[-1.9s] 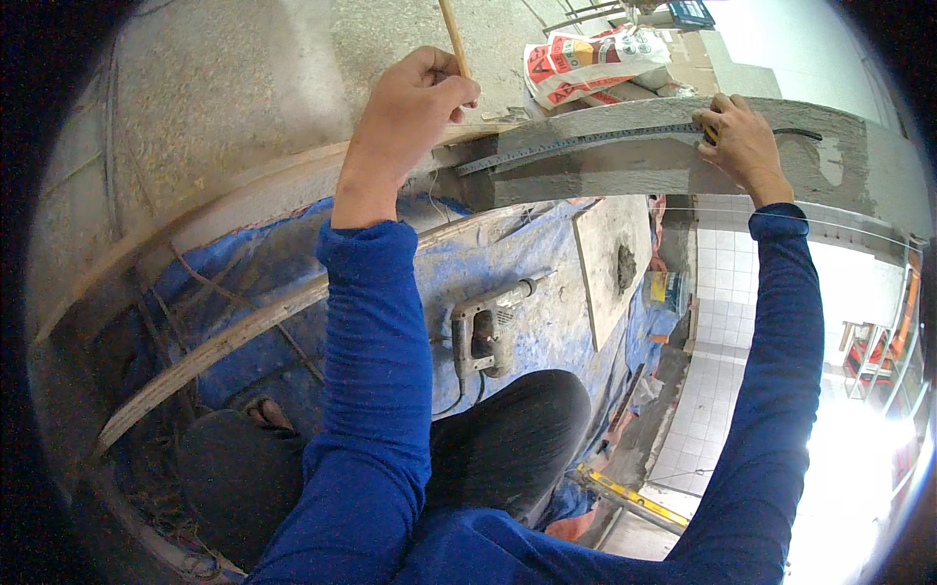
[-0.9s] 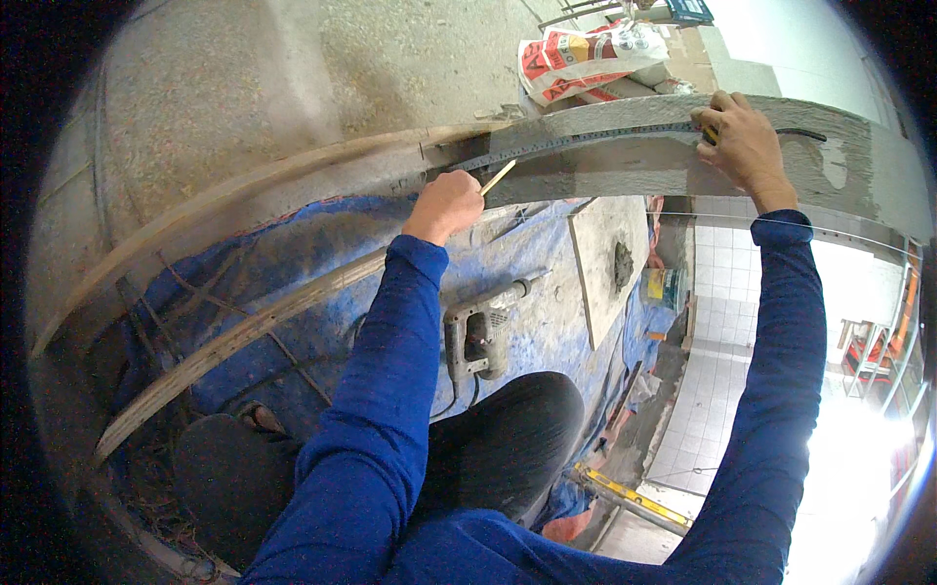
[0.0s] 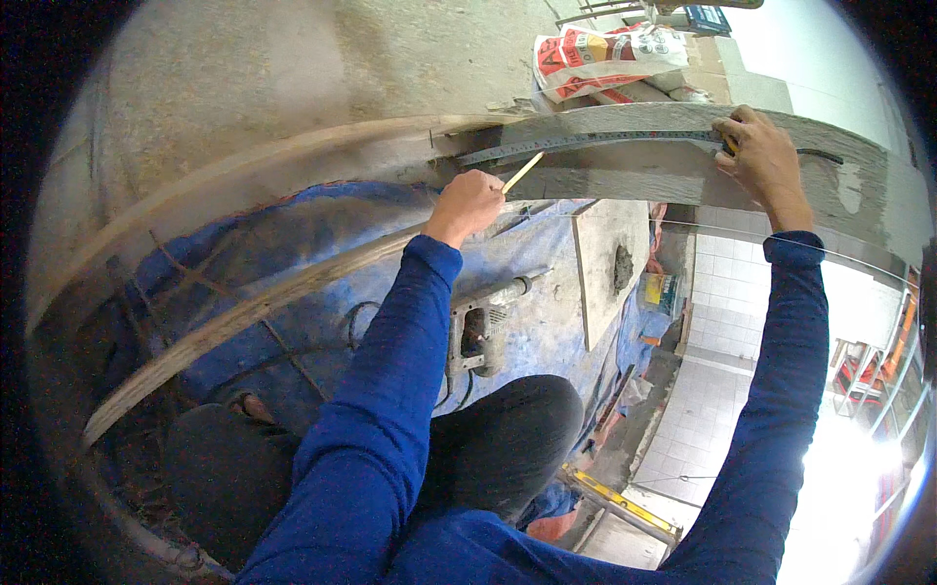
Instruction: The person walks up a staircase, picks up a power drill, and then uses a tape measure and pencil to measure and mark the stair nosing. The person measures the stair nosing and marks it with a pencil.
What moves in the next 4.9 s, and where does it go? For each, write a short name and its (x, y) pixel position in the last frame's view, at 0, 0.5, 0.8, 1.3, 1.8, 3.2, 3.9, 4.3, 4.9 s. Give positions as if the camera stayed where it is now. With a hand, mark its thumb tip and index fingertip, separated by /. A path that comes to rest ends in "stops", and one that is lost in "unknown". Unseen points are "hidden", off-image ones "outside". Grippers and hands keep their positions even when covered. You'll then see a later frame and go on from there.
yellow wooden pencil: (521, 173) (527, 170) (533, 177) (526, 174) (528, 172) (522, 166) (528, 160) (528, 175) (522, 132)
left hand: (496, 195)/(499, 198) (507, 191)/(505, 198) (519, 200)/(515, 205) (508, 199)/(511, 200) (509, 195)/(513, 196) (499, 178)/(497, 182) (517, 167)/(516, 168) (516, 175)/(515, 177) (507, 145)/(498, 147)

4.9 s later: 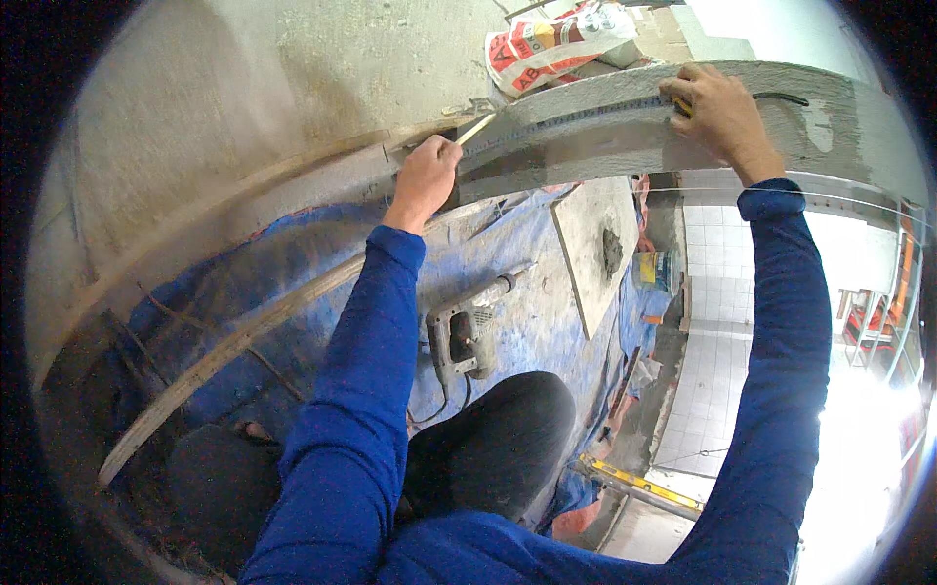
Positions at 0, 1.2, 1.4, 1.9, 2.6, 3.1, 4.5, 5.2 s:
yellow and black tape measure: (682, 105) (722, 117) (717, 115) (722, 109) (714, 98) (715, 99) (715, 148) (547, 144)
yellow wooden pencil: (473, 132) (482, 115) (481, 124) (478, 127) (570, 140) (603, 136) (579, 104) (555, 88)
left hand: (459, 147)/(453, 150) (470, 131)/(473, 137) (468, 141)/(470, 143) (474, 151)/(471, 154) (541, 163)/(543, 157) (582, 155)/(573, 163) (558, 141)/(562, 150) (537, 121)/(531, 92)
right hand: (676, 110)/(670, 89) (720, 125)/(709, 96) (714, 124)/(705, 97) (720, 120)/(707, 91) (714, 112)/(712, 96) (714, 114)/(713, 99) (707, 161)/(702, 133) (547, 128)/(536, 113)

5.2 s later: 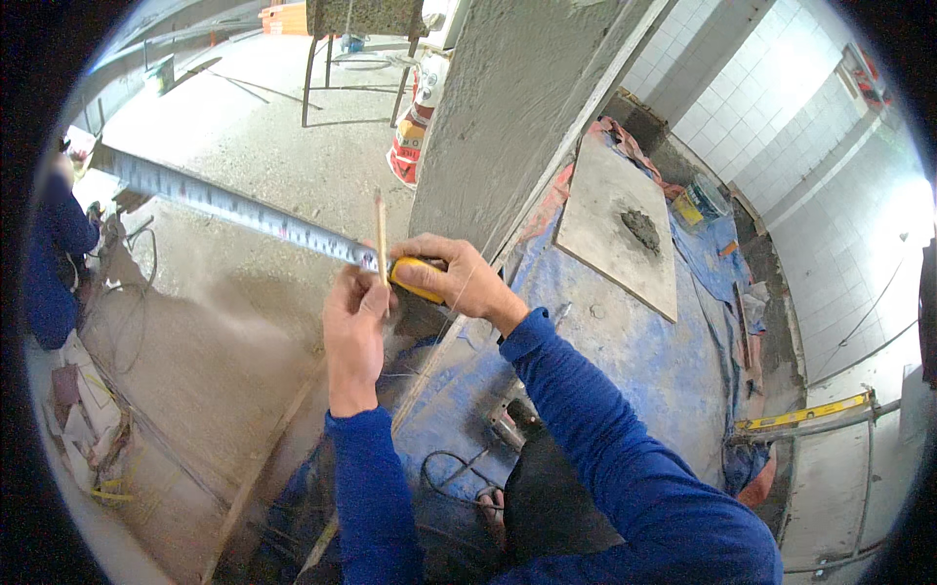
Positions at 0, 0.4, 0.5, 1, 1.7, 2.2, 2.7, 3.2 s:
yellow and black tape measure: (419, 278) (432, 283) (435, 283) (429, 285) (464, 259) (472, 265) stops
yellow wooden pencil: (382, 238) (439, 220) (449, 216) (467, 240) (515, 27) (524, 30) (519, 11) outside
left hand: (386, 281)/(375, 254) (417, 265)/(407, 249) (418, 257)/(413, 243) (420, 233)/(438, 237) (477, 219)/(476, 235) (482, 215)/(482, 226) (481, 212)/(484, 222) (484, 204)/(482, 232)
right hand: (400, 275)/(397, 258) (424, 254)/(408, 252) (432, 245)/(410, 246) (465, 241)/(442, 238) (525, 53)/(565, 32) (527, 36)/(566, 17) (534, 20)/(562, 11) (551, 4)/outside

